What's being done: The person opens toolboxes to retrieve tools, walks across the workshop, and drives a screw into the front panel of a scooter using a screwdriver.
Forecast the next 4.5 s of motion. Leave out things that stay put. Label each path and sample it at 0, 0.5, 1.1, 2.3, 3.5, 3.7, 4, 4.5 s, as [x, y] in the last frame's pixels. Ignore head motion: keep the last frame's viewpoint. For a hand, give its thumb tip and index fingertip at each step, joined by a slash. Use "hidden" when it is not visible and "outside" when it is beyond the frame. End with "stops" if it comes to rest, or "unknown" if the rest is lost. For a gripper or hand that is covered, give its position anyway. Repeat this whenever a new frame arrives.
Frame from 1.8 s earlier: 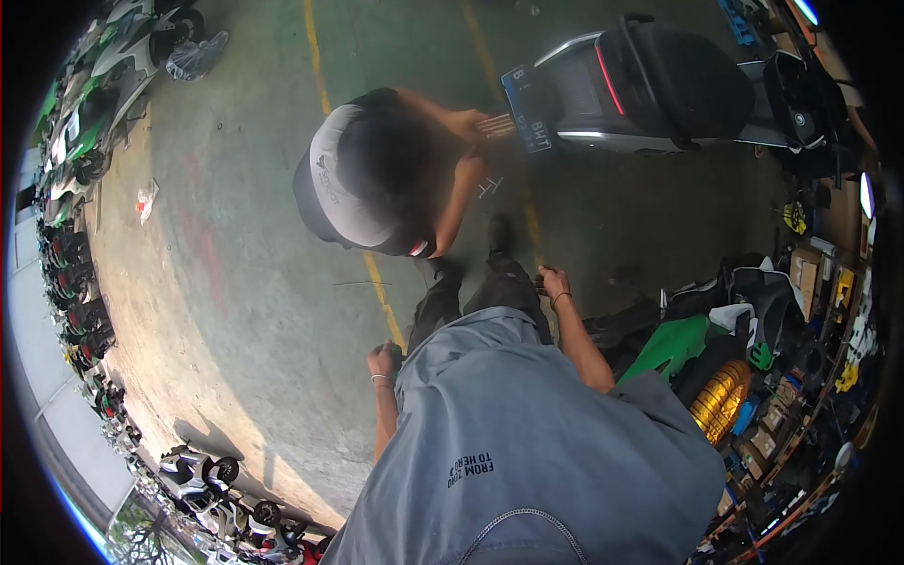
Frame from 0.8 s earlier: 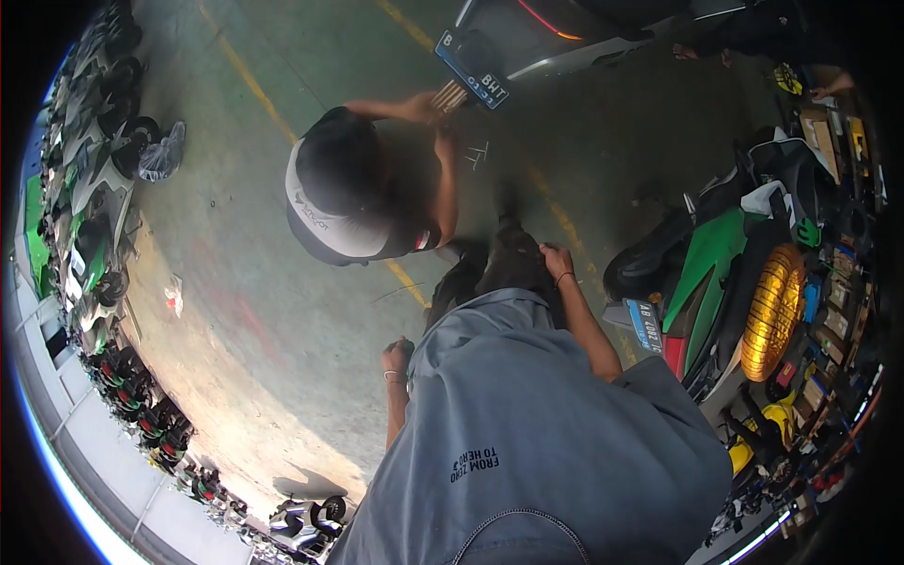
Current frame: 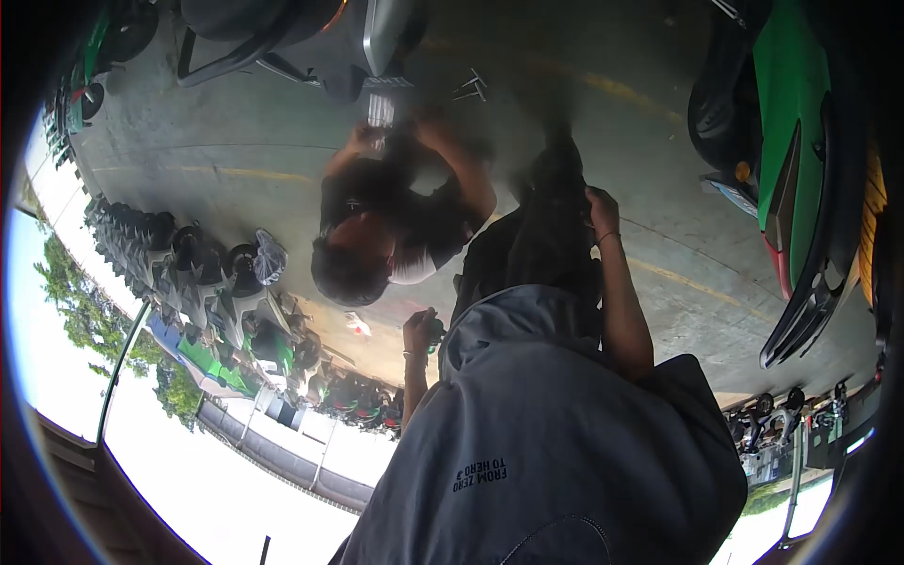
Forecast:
green and black handled screwdriver: [436, 333] [434, 310] hidden hidden [397, 342] [386, 338] [372, 333] [318, 332]
left hand: [431, 311]/[435, 315] [429, 288]/[433, 290] [439, 288]/[439, 288] [442, 348]/[438, 346] [392, 341]/[394, 338] [377, 341]/[384, 341] [370, 332]/[373, 333] [311, 326]/[316, 326]
right hand: [588, 191]/[584, 191] [585, 185]/[586, 183] [571, 257]/[577, 253] [545, 349]/[546, 348] [433, 338]/[437, 331] [421, 330]/[425, 322] [364, 313]/[368, 306] [307, 275]/[308, 267]

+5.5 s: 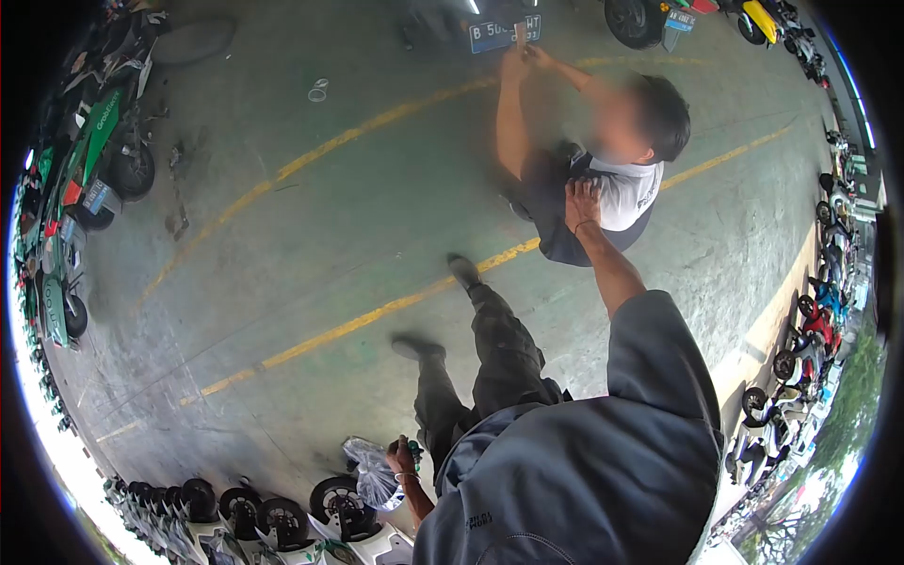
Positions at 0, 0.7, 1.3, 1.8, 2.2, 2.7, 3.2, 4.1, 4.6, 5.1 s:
green and black handled screwdriver: [412, 451] [323, 415] [242, 393] [205, 357] [157, 337] [138, 236] [120, 226] [107, 216] [94, 202] [93, 209]
small black object: hidden hidden hidden hidden hidden hidden hidden [117, 205] [103, 207] [90, 220]
left hand: [399, 437]/[406, 440] [314, 397]/[323, 404] [237, 375]/[244, 383] [199, 340]/[204, 349] [149, 315]/[155, 321] [135, 225]/[140, 228] [132, 209]/[137, 210] [116, 197]/[119, 197] [100, 198]/[105, 199] [101, 210]/[106, 209]
right hand: [571, 204]/[573, 183] [495, 378]/[504, 383] [350, 311]/[358, 309] [300, 283]/[306, 291] [170, 232]/[179, 231] [117, 240]/[130, 233] [111, 233]/[121, 223] [104, 217]/[114, 216] [90, 196]/[101, 190] [74, 214]/[83, 206]

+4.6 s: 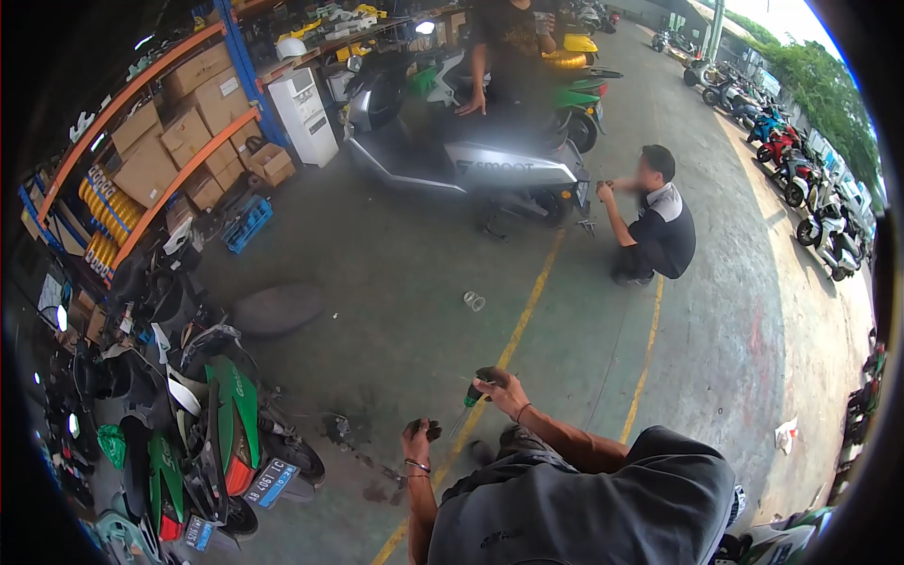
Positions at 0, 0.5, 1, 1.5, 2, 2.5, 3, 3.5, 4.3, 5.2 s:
green and black handled screwdriver: [475, 395] [426, 434] [421, 467] [411, 516] [415, 509] [422, 523] [460, 559] [469, 534] outside outside
small black object: [432, 431] [423, 451] [553, 417] hidden hidden hidden hidden hidden hidden hidden
left hand: [425, 421]/[428, 421] [416, 444]/[421, 440] [413, 465]/[419, 463] [408, 520]/[412, 514] [409, 513]/[415, 508] [420, 529]/[425, 523] [464, 543]/[469, 542] [471, 536]/[471, 539] outside outside
right hand: [478, 384]/[480, 378] [422, 437]/[422, 428] [545, 428]/[552, 423] [565, 509]/[561, 522] [564, 522]/[558, 537] [549, 530]/[547, 545] [570, 454]/[572, 449] [537, 428]/[535, 428] [588, 463]/[590, 467] outside

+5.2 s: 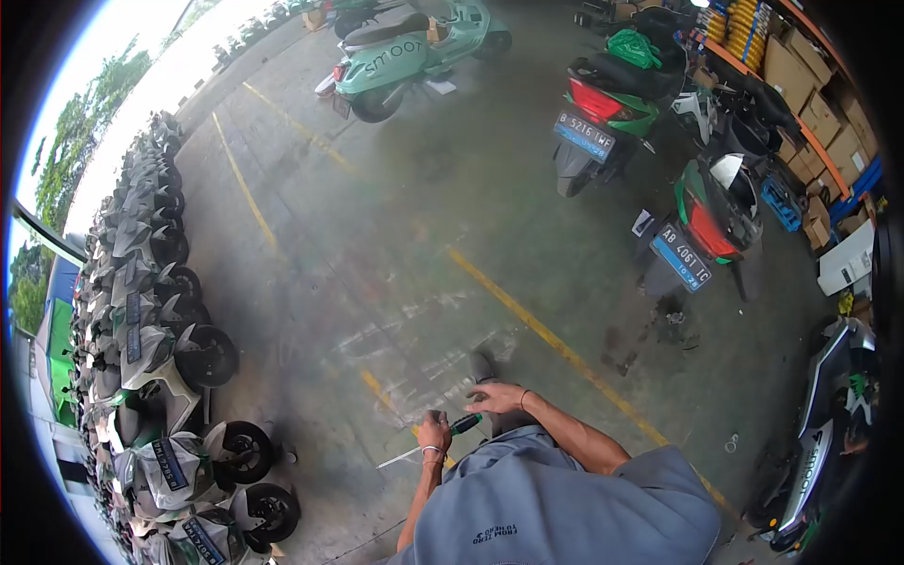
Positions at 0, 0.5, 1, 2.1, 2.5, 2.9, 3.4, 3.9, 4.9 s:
green and black handled screwdriver: [435, 439] [368, 266] [371, 121] [449, 15] [478, 0] outside outside outside outside
left hand: [443, 415]/[438, 416] [376, 248]/[376, 255] [331, 136]/[334, 142] [423, 20]/[425, 20] [455, 1]/[458, 3] outside outside outside outside
right hand: [470, 407]/[472, 395] [384, 245]/[389, 249] [381, 111]/[390, 120] [458, 9]/[462, 11] outside outside outside outside outside

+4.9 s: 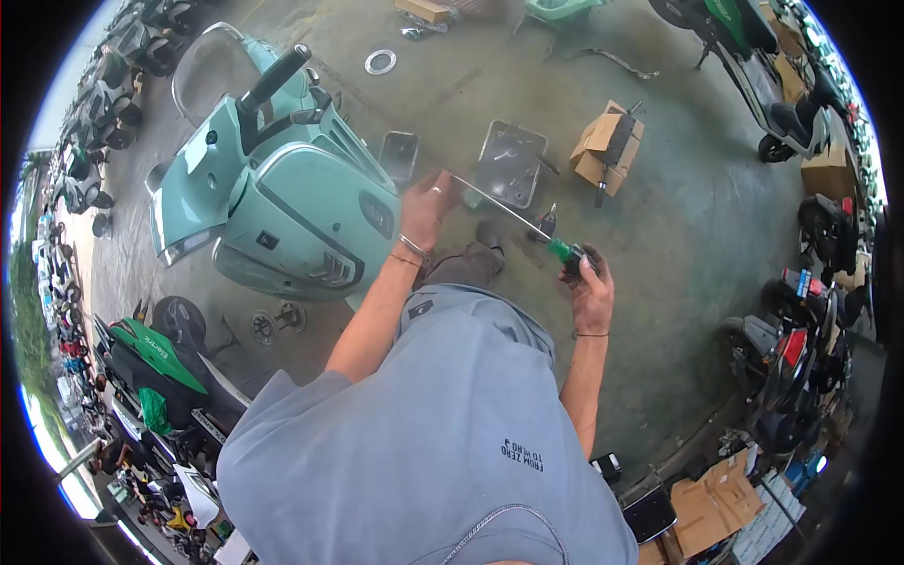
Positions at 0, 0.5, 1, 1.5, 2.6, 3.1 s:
green and black handled screwdriver: [537, 230] [420, 56] [296, 21] [245, 78] [232, 120] [224, 113]
left hand: [444, 177]/[450, 173] [340, 104]/[344, 101] [268, 83]/[270, 85] [239, 144]/[242, 145] [237, 154]/[240, 155] [232, 139]/[234, 138]
right hand: [587, 261]/[584, 249] [472, 30]/[466, 31] outside/[306, 0] [241, 43]/[238, 54] [229, 81]/[227, 93] [220, 82]/[227, 87]

